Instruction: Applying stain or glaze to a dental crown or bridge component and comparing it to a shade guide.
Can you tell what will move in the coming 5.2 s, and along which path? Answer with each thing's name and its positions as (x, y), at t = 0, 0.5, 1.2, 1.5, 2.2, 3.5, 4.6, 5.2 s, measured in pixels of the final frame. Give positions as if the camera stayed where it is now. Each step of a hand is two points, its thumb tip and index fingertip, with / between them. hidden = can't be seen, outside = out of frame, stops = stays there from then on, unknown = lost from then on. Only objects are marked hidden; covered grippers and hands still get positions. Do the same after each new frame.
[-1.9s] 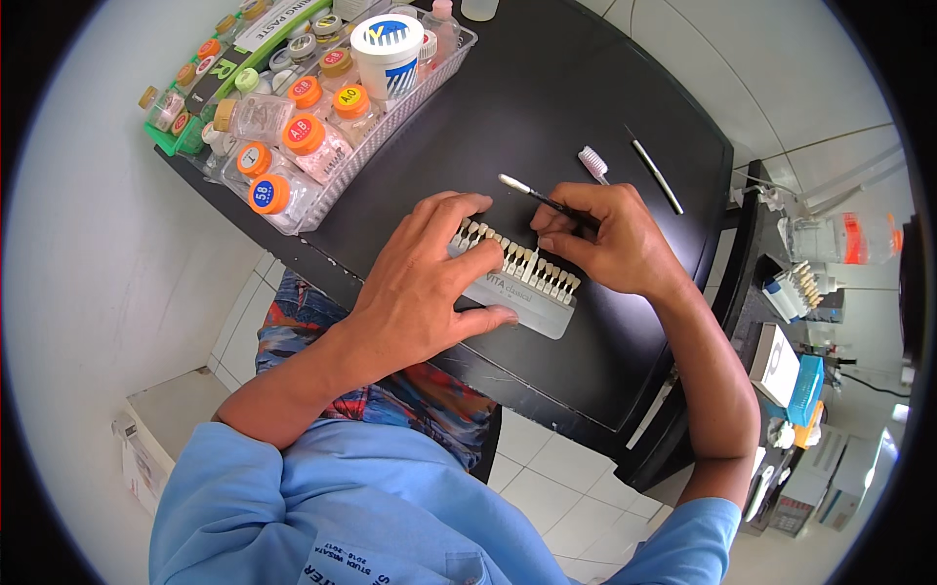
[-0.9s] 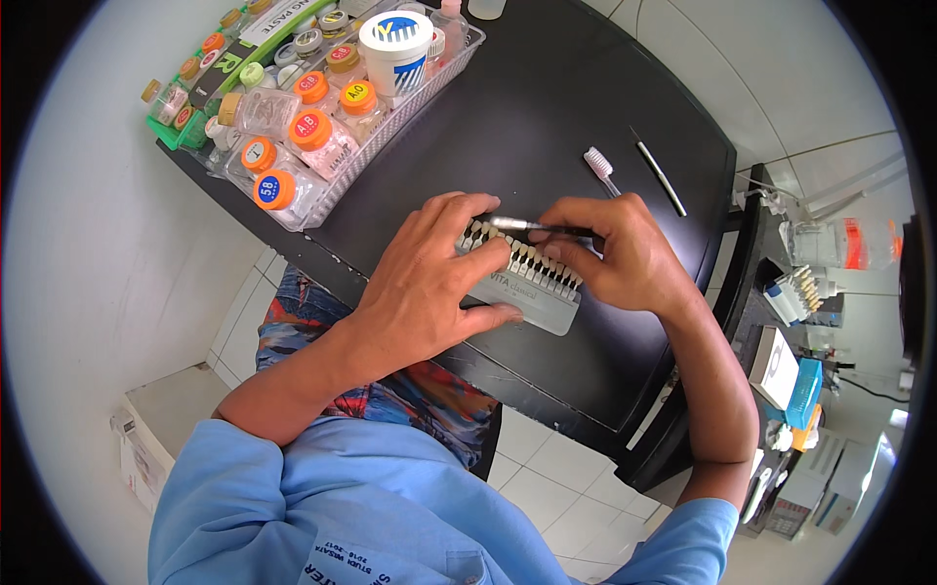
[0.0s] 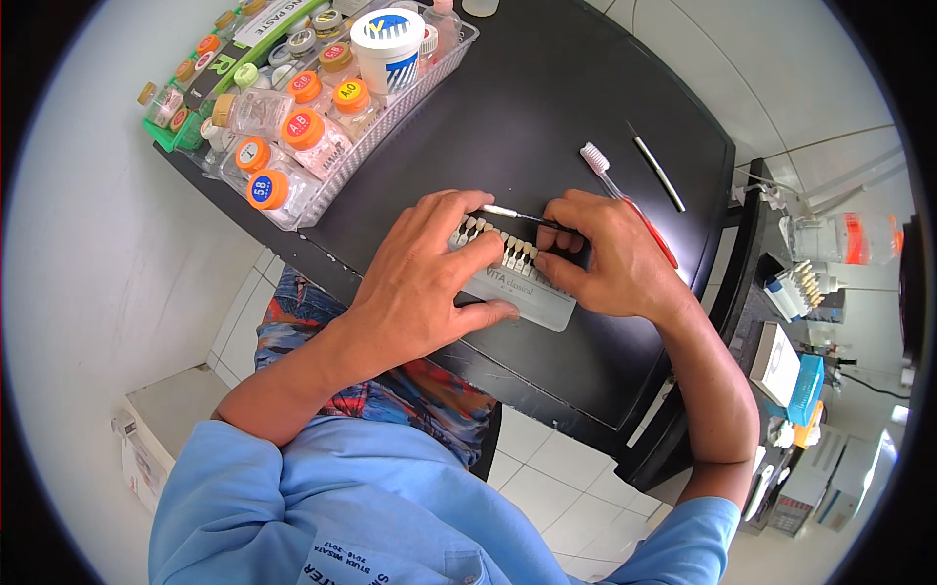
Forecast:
black-handled fine brush: (548, 224) (546, 224) (553, 211) (563, 194) (602, 178) (656, 245) (665, 255) (666, 239)
tooth shade tab: hidden hidden (535, 261) (536, 256) (544, 221) (482, 234) (489, 246) (492, 247)
left hand: (500, 308)/(487, 258) (498, 306)/(484, 261) (498, 307)/(493, 260) (498, 307)/(490, 259) (500, 270)/(495, 222) (460, 243)/(492, 190) (459, 250)/(509, 209) (471, 251)/(511, 209)
right hand: (552, 261)/(556, 247) (552, 263)/(557, 248) (549, 253)/(557, 250) (552, 234)/(561, 233) (568, 202)/(577, 210) (612, 229)/(598, 218) (605, 233)/(607, 221) (596, 220)/(603, 210)

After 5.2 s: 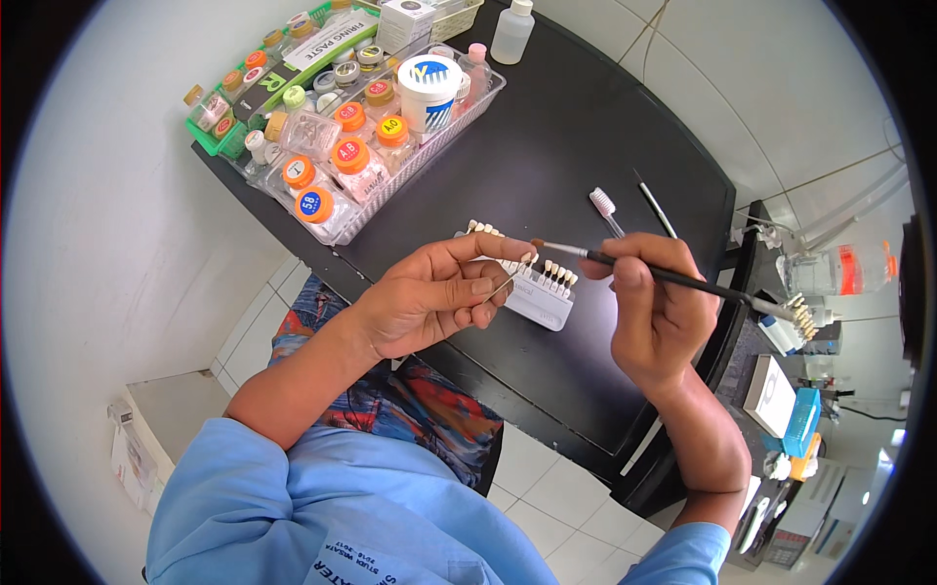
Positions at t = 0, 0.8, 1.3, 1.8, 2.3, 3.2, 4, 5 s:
black-handled fine brush: (662, 273) (656, 284) (640, 281) (581, 289) (643, 260) (653, 285) (659, 277) (662, 269)
tooth shade tab: (509, 278) (511, 280) (521, 274) (530, 296) (528, 289) (524, 297) stops
left hand: (492, 279)/(527, 245) (497, 285)/(530, 251) (509, 298)/(526, 249) (513, 321)/(521, 294) (518, 314)/(536, 272) (520, 325)/(542, 286) stops
right hand: (602, 256)/(608, 248) (587, 277)/(597, 266) (590, 258)/(582, 234) (553, 291)/(541, 272) (587, 259)/(575, 231) (576, 286)/(584, 283) (577, 272)/(587, 271) (587, 271)/(592, 281)

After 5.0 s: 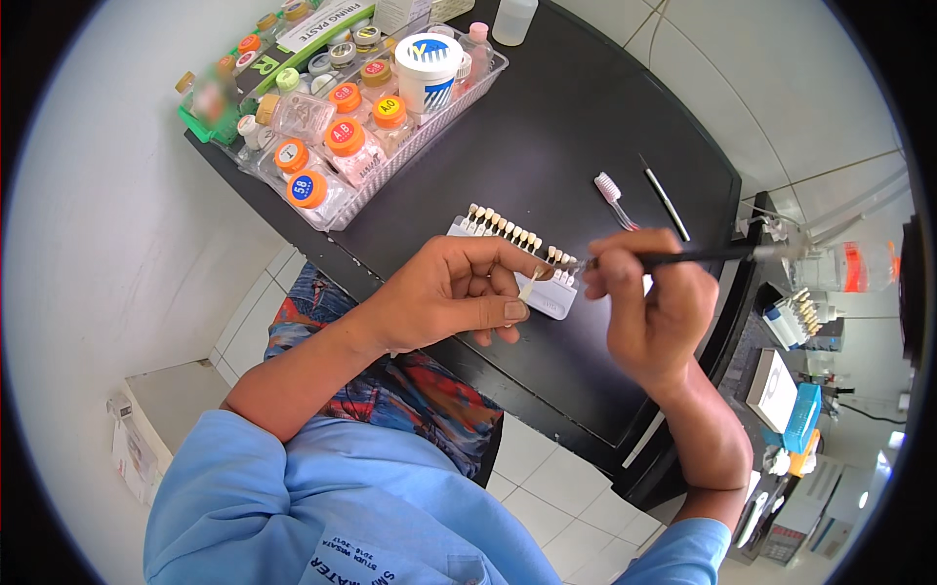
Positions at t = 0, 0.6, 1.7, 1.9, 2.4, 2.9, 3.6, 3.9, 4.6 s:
black-handled fine brush: (671, 257) (678, 279) (558, 267) (605, 256) (599, 278) (591, 277) (593, 270) (586, 297) (578, 362)
tooth shade tab: (529, 284) (531, 287) (543, 264) (537, 274) (532, 275) (533, 271) (532, 273) (531, 273) (425, 344)
left hand: (526, 311)/(546, 277) (527, 312)/(546, 277) (521, 307)/(522, 263) (523, 314)/(520, 269) (512, 293)/(511, 284) (508, 282)/(510, 268) (511, 287)/(507, 281) (513, 289)/(505, 285) (402, 356)/(399, 350)
right hand: (593, 258)/(598, 269) (615, 252)/(620, 263) (569, 259)/(564, 246) (567, 266)/(556, 254) (560, 281)/(548, 265) (565, 284)/(554, 268) (567, 281)/(555, 248) (562, 287)/(564, 260) (552, 313)/(550, 303)

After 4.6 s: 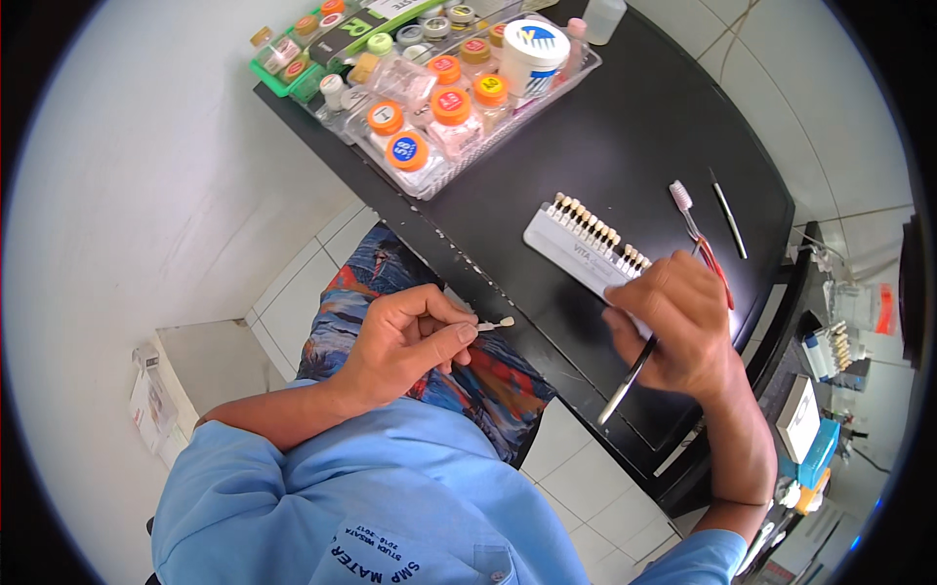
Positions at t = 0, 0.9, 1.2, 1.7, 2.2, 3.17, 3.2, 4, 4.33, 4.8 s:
black-handled fine brush: (641, 358) (533, 400) (531, 401) (528, 409) (529, 420) (523, 430) (523, 430) (533, 421) (679, 248) (712, 210)
tooth shade tab: (492, 325) (494, 321) (493, 323) (495, 330) (496, 341) (496, 349) (496, 349) (483, 333) (580, 268) (649, 196)
left hand: (467, 334)/(465, 328) (485, 342)/(484, 341) (483, 342)/(481, 340) (485, 353)/(479, 349) (482, 362)/(481, 356) (479, 368)/(485, 358) (478, 367)/(484, 358) (473, 353)/(473, 347) (550, 282)/(550, 275) (637, 203)/(635, 201)
right hand: (621, 309)/(624, 297) (520, 376)/(502, 328) (519, 379)/(500, 328) (525, 387)/(501, 334) (538, 397)/(503, 342) (549, 416)/(503, 346) (549, 417)/(503, 346) (556, 389)/(519, 333) (628, 252)/(615, 248) (675, 189)/(658, 198)

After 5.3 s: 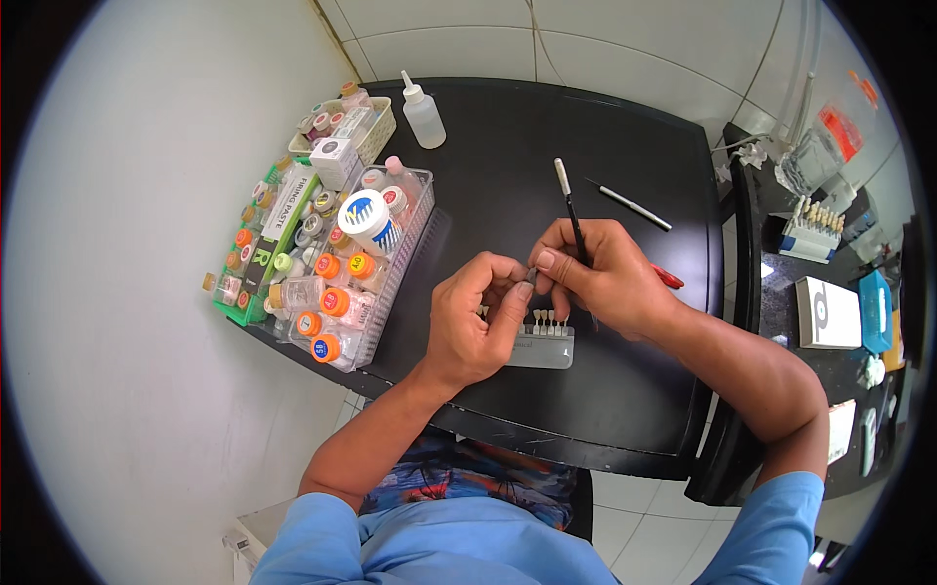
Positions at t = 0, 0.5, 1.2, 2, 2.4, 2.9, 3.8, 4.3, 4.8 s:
black-handled fine brush: (577, 234) (582, 232) (585, 219) (595, 212) (561, 233) (555, 256) (540, 261) (544, 259) (548, 255)
tooth shade tab: (530, 275) (531, 278) (524, 255) (532, 264) (537, 299) (538, 313) stops
left hand: (524, 286)/(519, 285) (525, 289)/(521, 290) (516, 272)/(516, 266) (509, 278)/(503, 250) (499, 362)/(464, 279) (506, 366)/(472, 283) (509, 366)/(481, 298) (509, 368)/(483, 305) unknown
right hand: (534, 258)/(538, 274) (537, 258)/(540, 275) (545, 242)/(529, 221) (546, 243)/(539, 233) (547, 272)/(548, 268) (547, 287)/(548, 284) (540, 295)/(546, 285) (544, 299)/(550, 289) (550, 289)/(552, 286)

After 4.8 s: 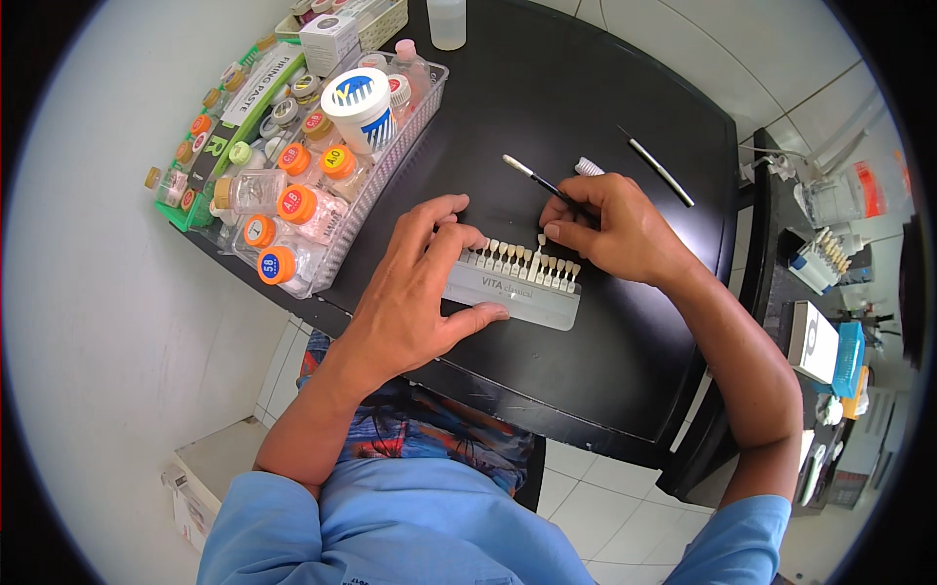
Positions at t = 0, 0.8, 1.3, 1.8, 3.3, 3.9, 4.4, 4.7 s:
black-handled fine brush: (559, 195) (548, 214) (542, 219) (572, 204) (588, 167) (575, 232) (626, 180) (607, 195)
tooth shade tab: (542, 269) (542, 269) (542, 269) (542, 269) (547, 219) (502, 287) (488, 315) (512, 364)
right hand: (554, 232)/(555, 229) (549, 250)/(549, 246) (553, 254)/(555, 253) (565, 240)/(565, 233) (562, 198)/(570, 209) (531, 276)/(541, 268) (629, 130)/(589, 186) (559, 222)/(570, 239)

